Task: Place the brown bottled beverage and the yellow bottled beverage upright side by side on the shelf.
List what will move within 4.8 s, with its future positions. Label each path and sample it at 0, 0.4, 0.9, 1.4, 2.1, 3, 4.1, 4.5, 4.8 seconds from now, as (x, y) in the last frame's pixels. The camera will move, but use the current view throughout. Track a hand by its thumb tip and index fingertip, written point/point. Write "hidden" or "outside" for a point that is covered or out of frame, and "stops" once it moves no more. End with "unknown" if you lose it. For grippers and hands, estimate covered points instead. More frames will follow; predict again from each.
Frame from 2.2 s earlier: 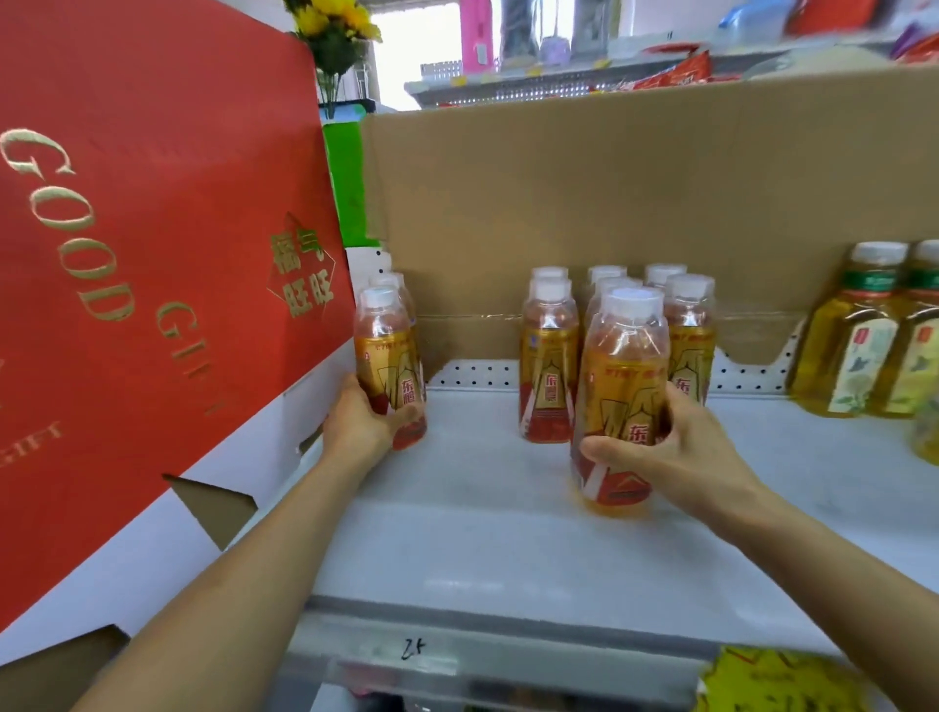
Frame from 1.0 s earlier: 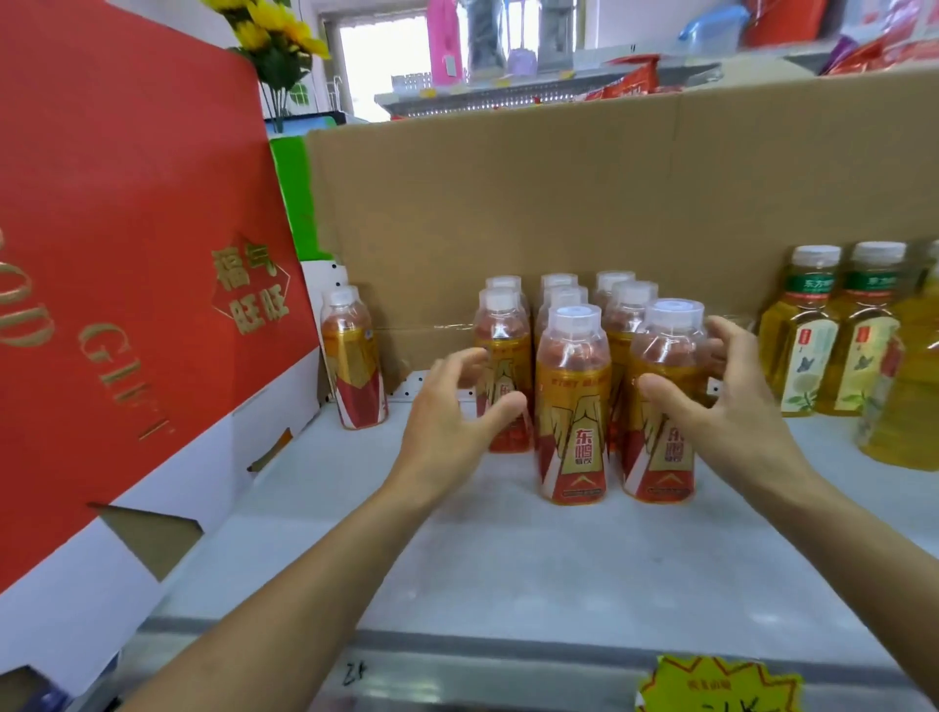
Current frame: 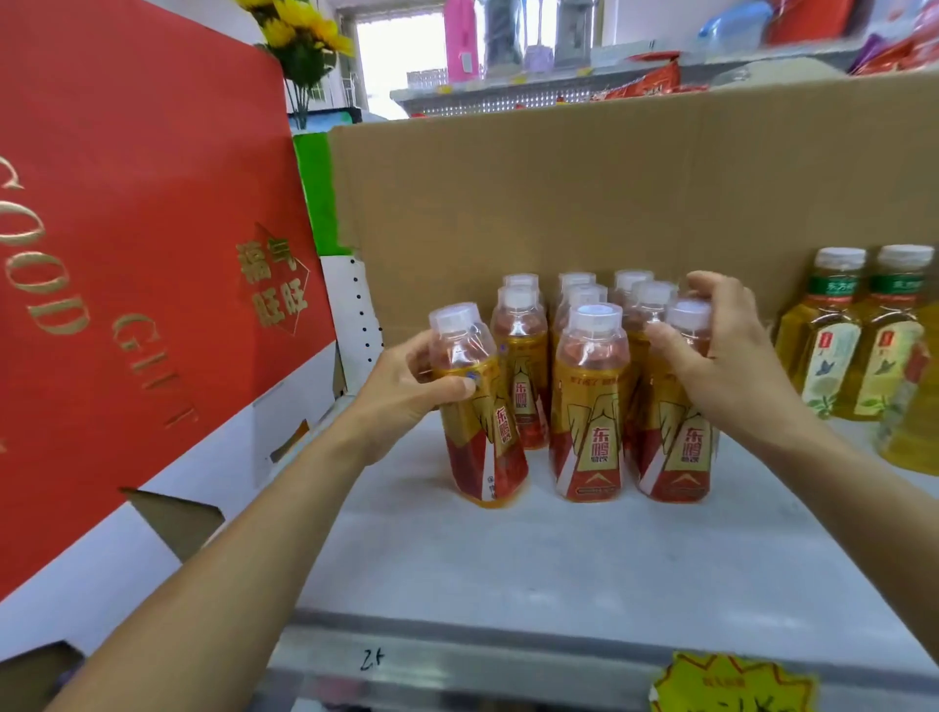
brown drink bottle with gold and red label: (478, 407) (507, 412) (509, 400) stops
yellow tea bottle with green neck band: (916, 396) (916, 396) (916, 396) (916, 396) outside (892, 378) (873, 361) (886, 359) (938, 269)
left hand: (470, 388)/(475, 347) (560, 450)/(490, 376) (533, 458)/(498, 382) (547, 416)/(497, 341) outside/(913, 339) outside/(871, 364) (907, 392)/(842, 317) (896, 360)/(846, 318) outside/(910, 309)
right hand: (656, 320)/(690, 268) (631, 433)/(684, 381) (634, 457)/(678, 399) (686, 459)/(720, 402) outside outside outside outside outside

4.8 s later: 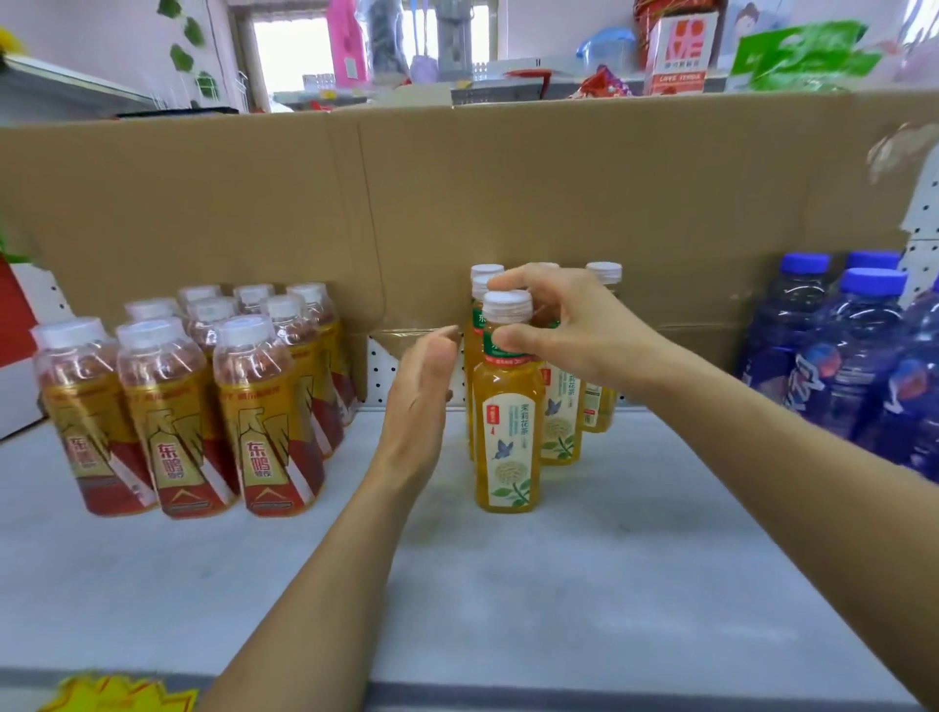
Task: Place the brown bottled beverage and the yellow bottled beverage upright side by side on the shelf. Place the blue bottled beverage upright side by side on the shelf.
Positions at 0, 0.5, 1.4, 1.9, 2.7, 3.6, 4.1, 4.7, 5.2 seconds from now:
yellow tea bottle with green neck band: (508, 404) (502, 401) (490, 401) (487, 405) (492, 407) (492, 404) (506, 410) stops
yellow tea bottle with green neck band: (600, 360) (598, 350) (591, 408) (581, 405) (593, 428) (578, 409) stops
blue drink bottle with lime label: outside outside outside outside outside outside outside outside (848, 427)
left hand: (453, 332)/(469, 326) (524, 398)/(489, 352) (507, 454)/(477, 401) (521, 474)/(482, 409) (516, 471)/(483, 412) (511, 466)/(479, 407) (850, 519)/(789, 415) outside (930, 315)/(920, 271)
right hand: (491, 334)/(482, 285) (580, 331)/(595, 313) (579, 456)/(590, 386) (563, 475)/(581, 409) (563, 505)/(561, 429) (554, 480)/(575, 418) (834, 445)/(808, 391) outside outside

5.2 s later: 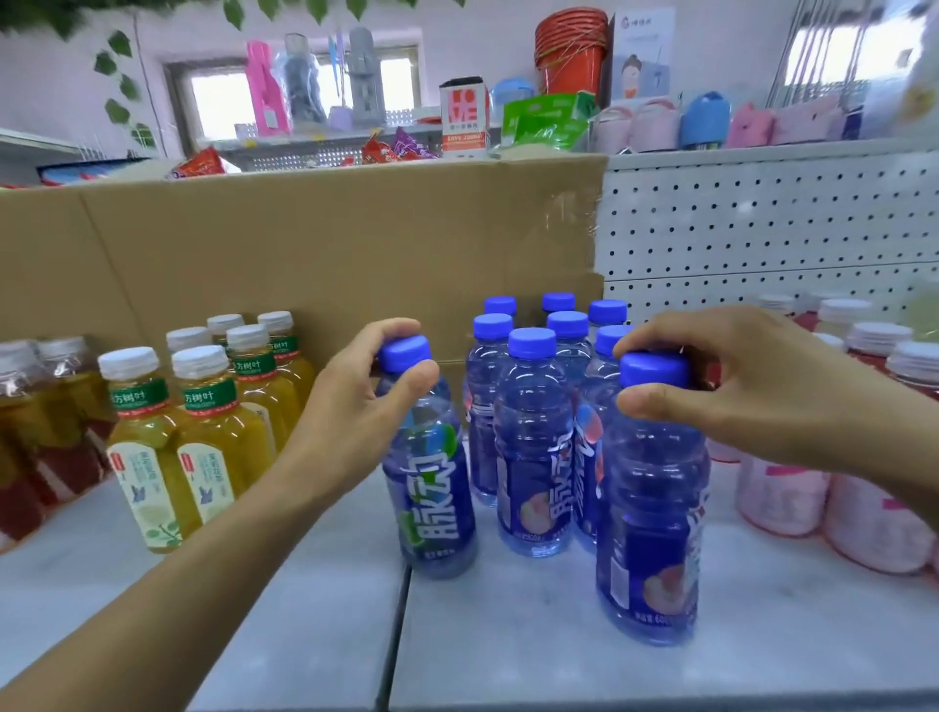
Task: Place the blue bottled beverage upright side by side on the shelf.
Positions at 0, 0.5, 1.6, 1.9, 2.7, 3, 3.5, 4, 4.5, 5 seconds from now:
blue drink bottle with lime label: (425, 458) (361, 410) (350, 337) stops
blue drink bottle with peach label: (651, 499) (452, 490) (343, 369) stops
blue drink bottle with peach label: (534, 443) (534, 443) (536, 446) (516, 457) (267, 506) (270, 504) (258, 500) stops
blue drink bottle with peach label: (599, 433) (599, 433) (622, 445) (696, 462) (408, 489) (381, 497) stops
blue drink bottle with peach label: (606, 320) (606, 320) (606, 320) (606, 320) (606, 320) (606, 320) (606, 320) (623, 377) (618, 371) (617, 370)
blue drink bottle with peach label: (571, 352) (571, 352) (571, 352) (571, 352) (571, 352) (571, 352) (571, 352) (571, 412) stops
left hand: (430, 362)/(425, 325) (371, 334)/(356, 308) (576, 365)/(547, 323) (535, 355)/(527, 337) (292, 399)/(280, 351) (281, 391)/(274, 348) (540, 275)/(529, 255) (584, 339)/(593, 325) (585, 342)/(594, 320) (486, 275)/(491, 266)
right hand: (624, 403)/(621, 385) (401, 402)/(405, 379) (587, 360)/(602, 347) (659, 372)/(664, 362) (352, 408)/(359, 383) (327, 415)/(318, 376) (591, 294)/(578, 288) (614, 324)/(604, 316) (615, 317)/(597, 302) (559, 283)/(548, 264)

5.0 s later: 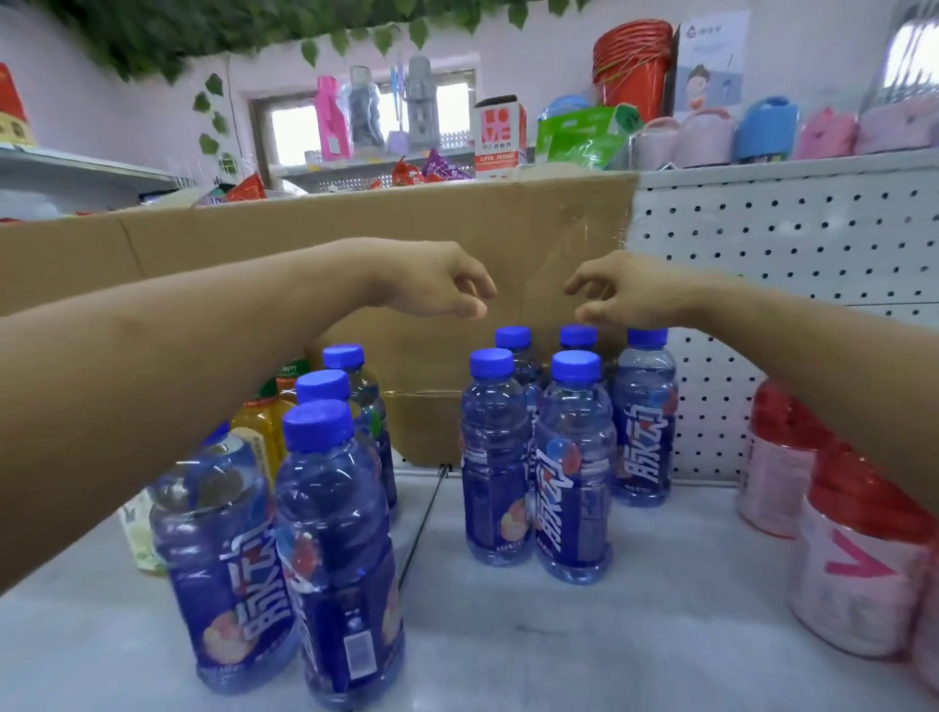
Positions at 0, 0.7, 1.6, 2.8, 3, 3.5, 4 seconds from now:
blue drink bottle with peach label: (223, 565) (223, 565) (223, 565) (223, 565) (223, 565) (223, 565) (195, 555)
blue drink bottle with peach label: (337, 558) (337, 558) (337, 558) (337, 558) (337, 558) (337, 558) (466, 533)
blue drink bottle with peach label: (643, 417) (643, 417) (643, 416) (582, 361) stops
blue drink bottle with peach label: (574, 467) (574, 467) (574, 467) (534, 449) (528, 448) (528, 365) (528, 365)
blue drink bottle with peach label: (496, 458) (496, 458) (496, 458) (455, 448) (451, 447) (382, 477) (382, 477)
blue drink bottle with peach label: (519, 367) (504, 350) (464, 339) stops
blue drink bottle with blue cap: (577, 342) (553, 367) (492, 367) stops
left hand: (486, 307)/(497, 296) (511, 353)/(511, 343) (521, 401)/(524, 384) (463, 394)/(493, 365) (455, 391)/(493, 363) (346, 350)/(368, 326) (280, 560)/(227, 482)
right hand: (575, 316)/(566, 294) (559, 349)/(557, 337) (634, 353)/(633, 333) (520, 382)/(514, 359) (513, 377)/(501, 350) (318, 495)/(358, 431) (421, 559)/(458, 461)

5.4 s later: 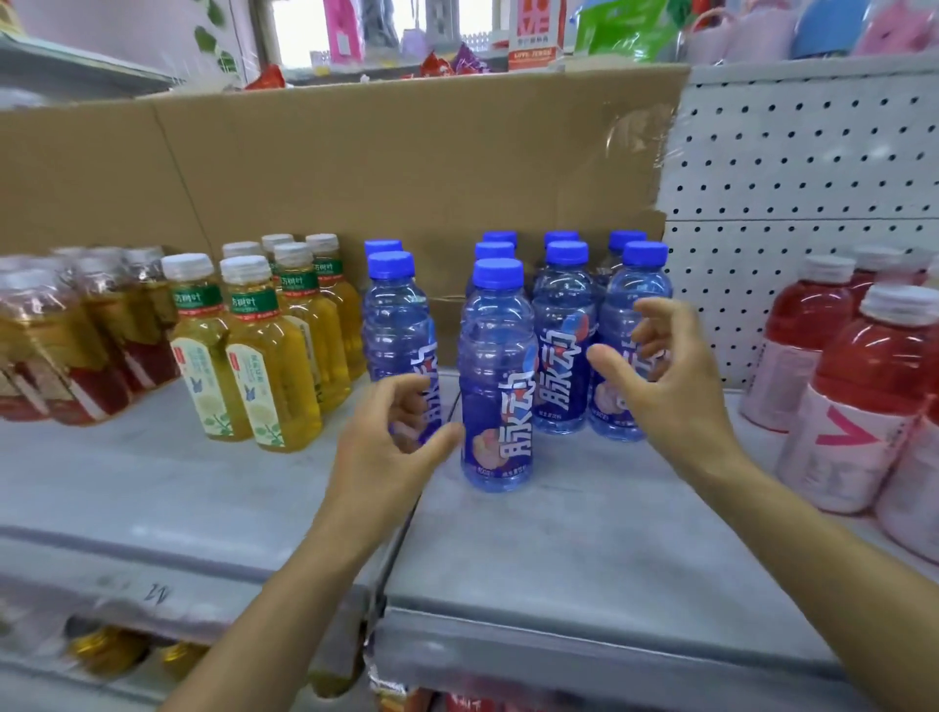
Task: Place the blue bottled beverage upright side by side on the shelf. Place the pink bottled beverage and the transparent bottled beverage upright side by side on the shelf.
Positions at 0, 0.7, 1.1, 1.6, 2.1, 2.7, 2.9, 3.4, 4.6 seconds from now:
blue drink bottle with lime label: (379, 257) (379, 257) (379, 257) (393, 330) (472, 371) (475, 370) (476, 370) (547, 352) (547, 352)
blue drink bottle with peach label: (401, 349) (495, 376) (554, 380) (558, 372) stops
blue drink bottle with peach label: (497, 377) (635, 384) (656, 381) (658, 379) (658, 380) (660, 379) (660, 379) (661, 369) (661, 369)
left hand: (463, 431)/(431, 379) (520, 439)/(498, 388) (579, 441)/(558, 372) (431, 361)/(380, 326) (504, 427)/(477, 362) (509, 424)/(472, 362) (503, 429)/(455, 350) outside/(853, 382) outside
right hand: (590, 352)/(633, 309) (585, 438)/(630, 378) (606, 430)/(655, 379) (605, 436)/(665, 383) (604, 445)/(660, 390) (605, 447)/(661, 391) (620, 449)/(665, 383) outside outside

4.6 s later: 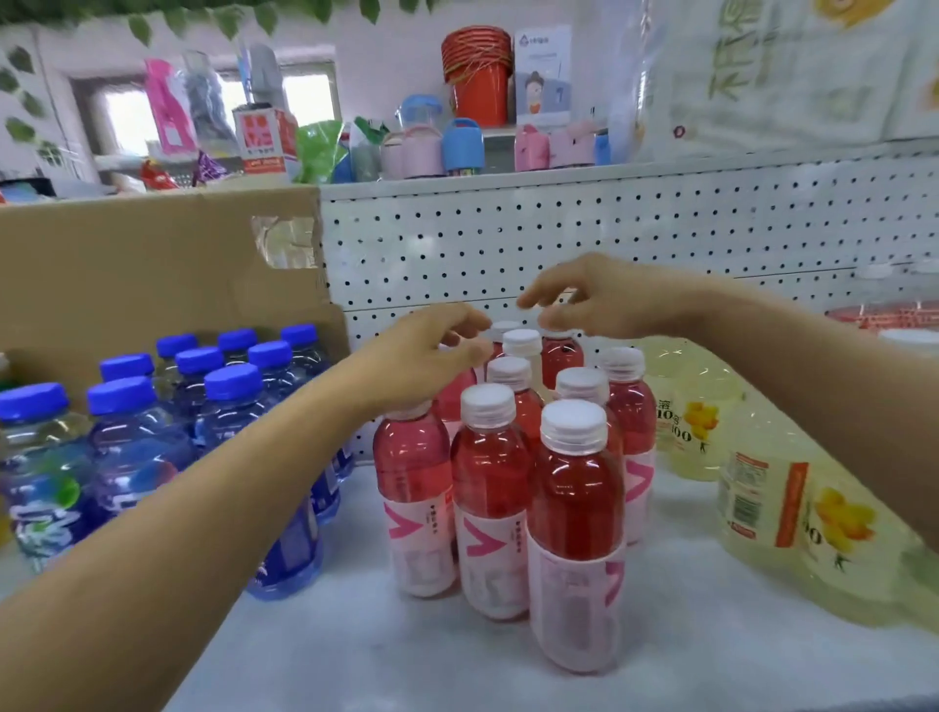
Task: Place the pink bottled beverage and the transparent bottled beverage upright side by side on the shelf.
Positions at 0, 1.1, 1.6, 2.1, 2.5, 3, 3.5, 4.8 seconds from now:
pink drink bottle with white cap: (418, 496) (418, 496) (406, 510) (228, 599) (111, 637) stops
pink drink bottle with white cap: (494, 502) (494, 502) (494, 502) (292, 483) (186, 467) (203, 445) stops
pink drink bottle with white cap: (577, 536) (577, 536) (558, 539) (353, 574) (245, 604) stops
pink drink bottle with white cap: (516, 393) (516, 393) (516, 393) (516, 393) (516, 393) (505, 450) (626, 455) (643, 498)
pink drink bottle with white cap: (594, 404) (594, 404) (594, 404) (594, 404) (594, 404) (566, 475) (712, 505) (753, 510)
pink drink bottle with white cap: (631, 440) (631, 440) (631, 440) (631, 440) (631, 440) (626, 455) (669, 418) (704, 424)
pink drink bottle with white cap: (559, 355) (559, 355) (559, 355) (559, 355) (559, 355) (559, 355) (559, 355) (560, 389)
left hand: (490, 340)/(495, 323) (389, 369)/(403, 355) (438, 494)/(411, 435) (272, 564)/(200, 491) (128, 581)/(41, 522) (624, 502)/(469, 387) (767, 554)/(619, 418) (466, 352)/(469, 328)
right hand: (537, 318)/(516, 307) (582, 301)/(593, 257) (528, 646)/(527, 528) (314, 708)/(325, 566) outside/(253, 531) (535, 361)/(572, 401) (632, 400)/(673, 410) (562, 337)/(543, 320)

